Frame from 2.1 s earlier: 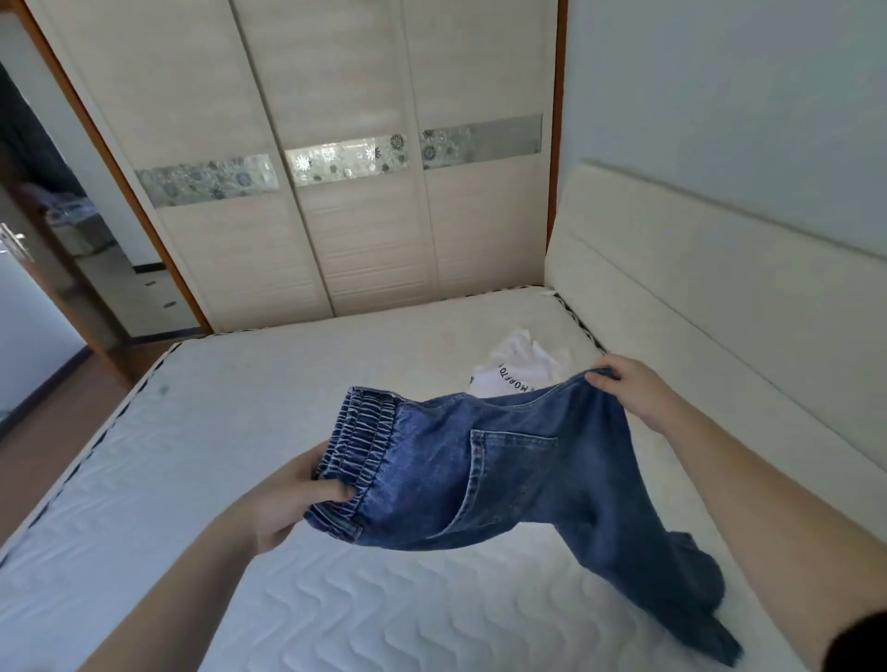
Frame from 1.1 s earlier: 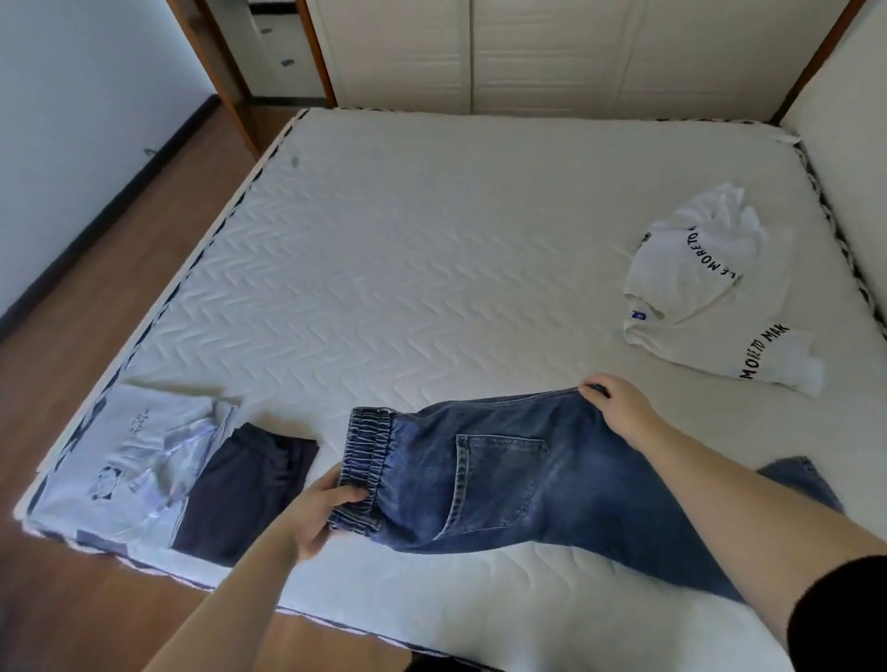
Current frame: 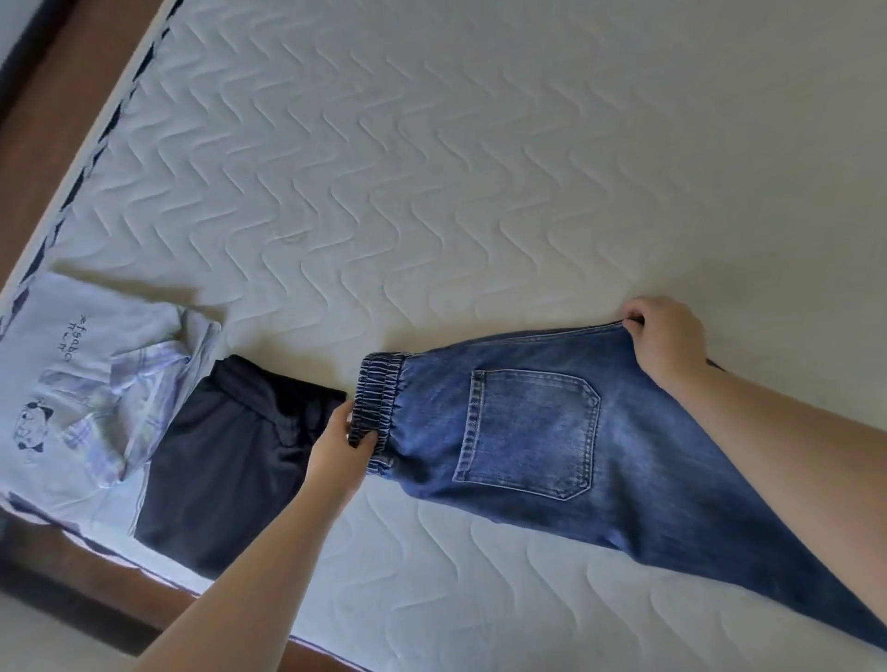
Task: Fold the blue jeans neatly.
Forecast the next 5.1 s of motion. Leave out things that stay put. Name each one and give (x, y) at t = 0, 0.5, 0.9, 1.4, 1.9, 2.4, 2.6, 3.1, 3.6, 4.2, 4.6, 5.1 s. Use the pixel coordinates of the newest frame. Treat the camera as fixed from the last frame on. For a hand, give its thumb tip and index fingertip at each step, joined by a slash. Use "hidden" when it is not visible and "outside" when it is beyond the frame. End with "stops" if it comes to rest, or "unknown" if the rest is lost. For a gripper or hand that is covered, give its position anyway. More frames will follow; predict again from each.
blue jeans: (651, 478) (676, 436) (662, 399) (707, 419) (716, 456) (770, 498) (774, 493) (804, 503) (759, 489) (779, 491) (702, 454) (711, 470)
left hand: (374, 434)/(367, 404) (457, 428)/(444, 386) (471, 430)/(453, 372) (460, 417)/(458, 368) (820, 548)/(852, 492) outside outside outside outside outside (646, 447)/(685, 445) (718, 446)/(712, 409)
right hand: (634, 321)/(624, 315) (501, 392)/(520, 348) (511, 392)/(535, 333) (548, 382)/(553, 333) outside outside outside outside outside outside (816, 563)/(825, 570) (759, 503)/(769, 478)

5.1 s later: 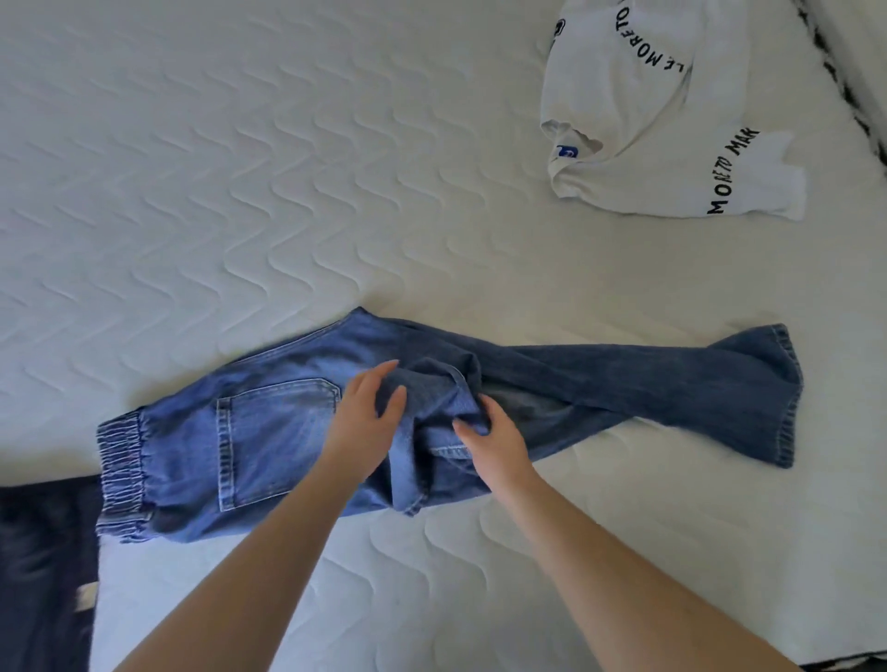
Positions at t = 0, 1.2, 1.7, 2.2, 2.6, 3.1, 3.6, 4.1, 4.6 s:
blue jeans: (430, 409) (446, 382) (474, 377) (549, 345) (664, 402) (660, 403) (653, 424) (616, 422) (513, 417)
left hand: (399, 389)/(396, 361) (632, 417)/(661, 376) (663, 395)/(670, 365) (802, 327)/(828, 331) (830, 319)/(864, 314) outside (821, 301)/(806, 305) (775, 278)/(750, 278) (605, 340)/(590, 311)
right hand: (454, 421)/(469, 398) (720, 449)/(739, 397) (784, 411)/(780, 395) (811, 361)/(827, 329) (869, 395)/outside (804, 437)/(810, 406) (855, 425)/(861, 424) (808, 385)/(822, 401) (733, 411)/(726, 436)

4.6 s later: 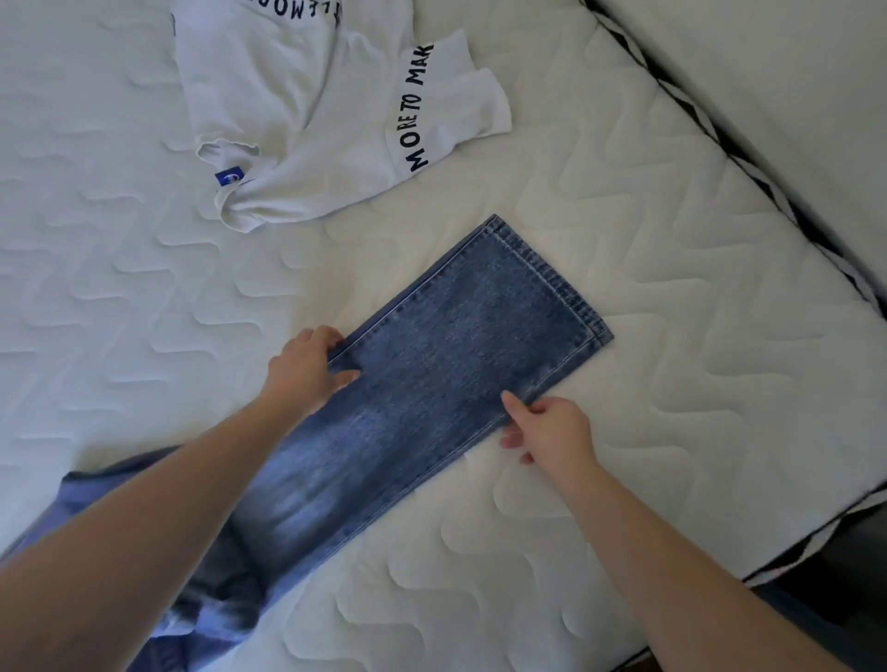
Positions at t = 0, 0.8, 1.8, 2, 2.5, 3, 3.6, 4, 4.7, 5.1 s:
blue jeans: (270, 520) (201, 530) (207, 529) (168, 550) (117, 584) (105, 593) (67, 617) (62, 622) outside outside
left hand: (358, 371)/(337, 342) (364, 475)/(342, 418) (304, 524)/(284, 479) (220, 534)/(220, 503) (61, 615)/(49, 558) (41, 645)/(31, 648) outside outside/(75, 626) outside outside
right hand: (505, 392)/(513, 421) (410, 428)/(406, 408) (437, 427)/(456, 371) (406, 435)/(416, 381) (109, 629)/(116, 560) (85, 668)/(100, 591) (154, 607)/(142, 587) outside outside outside

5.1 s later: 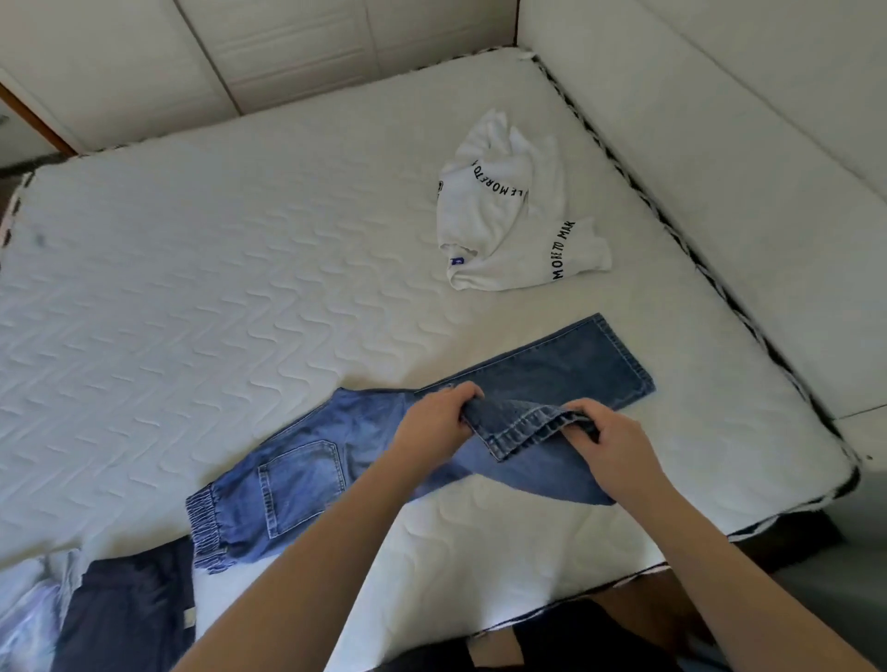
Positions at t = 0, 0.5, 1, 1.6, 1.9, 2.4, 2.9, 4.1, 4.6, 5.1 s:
blue jeans: (381, 436) (478, 441) (505, 427) (560, 393) (563, 391) (557, 399) (547, 404) (466, 421) (428, 437) (413, 441)
left hand: (464, 416)/(481, 406) (536, 333)/(546, 334) (597, 321)/(588, 323) (614, 301)/(608, 304) (603, 307)/(598, 308) (593, 325)/(585, 319) (609, 324)/(594, 326) (469, 424)/(451, 403) (431, 465)/(400, 444) (368, 427)/(355, 407)
right hand: (565, 423)/(558, 419) (642, 380)/(639, 385) (652, 380)/(653, 387) (661, 376)/(667, 380) (655, 375)/(656, 377) (636, 378)/(648, 377) (645, 392)/(655, 391) (520, 405)/(518, 379) (440, 418)/(433, 392) (421, 402)/(423, 377)

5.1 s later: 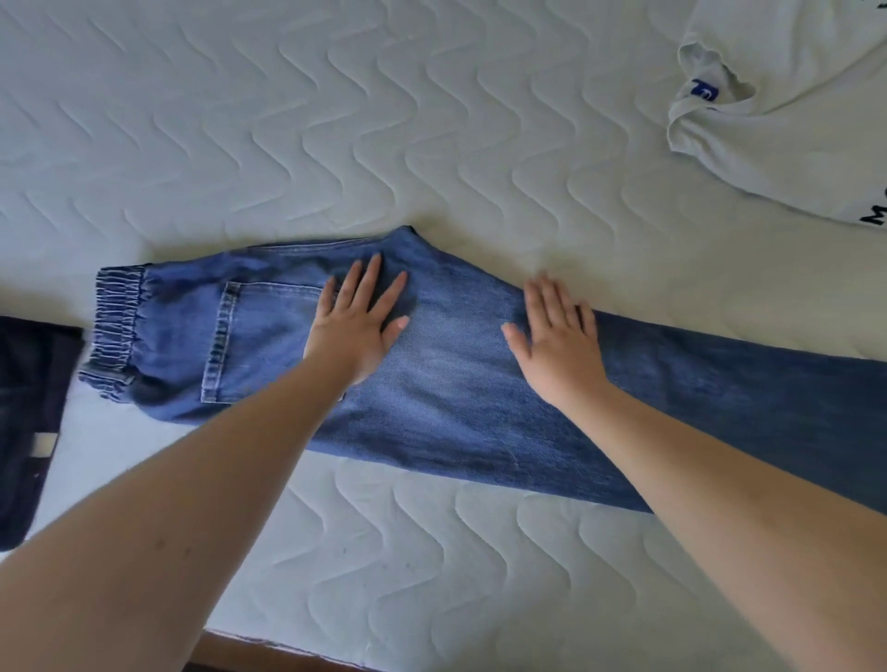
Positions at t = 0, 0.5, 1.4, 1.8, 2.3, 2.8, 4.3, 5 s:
blue jeans: (464, 374) (460, 372) (451, 393) (454, 397) (477, 390) (459, 394) (542, 401) (594, 398)
left hand: (402, 314)/(396, 269) (421, 276)/(423, 231) (380, 372)/(401, 324) (384, 361)/(357, 300) (413, 363)/(413, 312) (369, 377)/(364, 328) (716, 417)/(734, 377) (760, 467)/(789, 418)
right hand: (510, 320)/(532, 276) (478, 302)/(500, 268) (515, 367)/(495, 317) (489, 371)/(507, 319) (550, 337)/(575, 295) (456, 355)/(464, 309) (869, 435)/outside outside

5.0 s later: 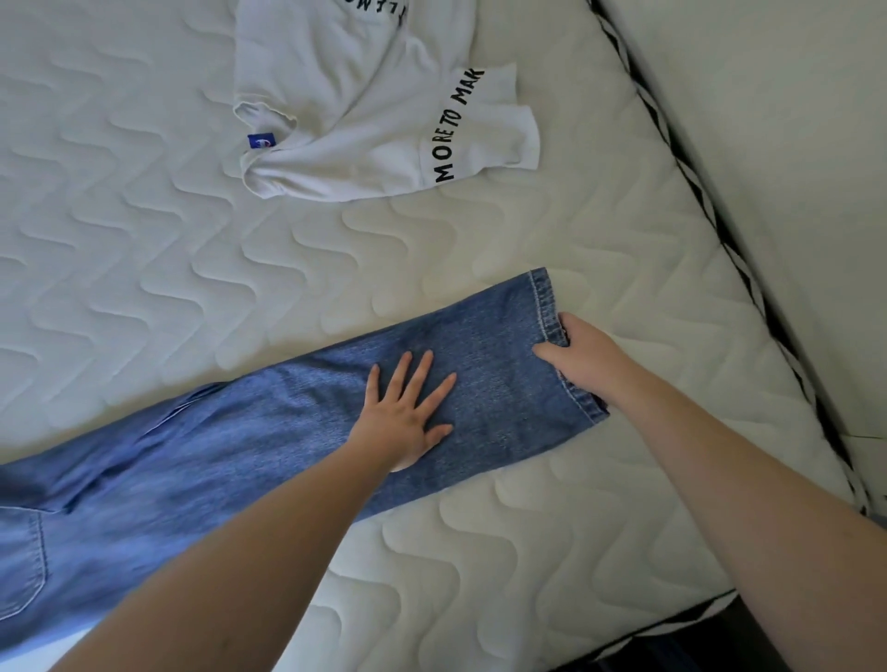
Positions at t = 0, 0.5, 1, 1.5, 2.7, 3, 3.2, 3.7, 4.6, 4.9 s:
blue jeans: (229, 464) (135, 496) (32, 544) (66, 541) (72, 537) (57, 545) (60, 543) (76, 534) (82, 522) (85, 526)
left hand: (451, 421)/(451, 369) (314, 367)/(335, 350) (124, 431)/(146, 414) (94, 508)/(124, 493) (138, 508)/(128, 499) (133, 520)/(86, 490) (144, 512)/(136, 456) (177, 521)/(132, 446) stops
right hand: (534, 343)/(532, 335) (350, 360)/(335, 317) (124, 453)/(118, 387) (127, 503)/(124, 452) (221, 513)/(228, 457) (283, 475)/(294, 426) (320, 427)/(343, 385) (306, 423)/(349, 403) (315, 438)/(359, 399) (318, 437)/(366, 395)

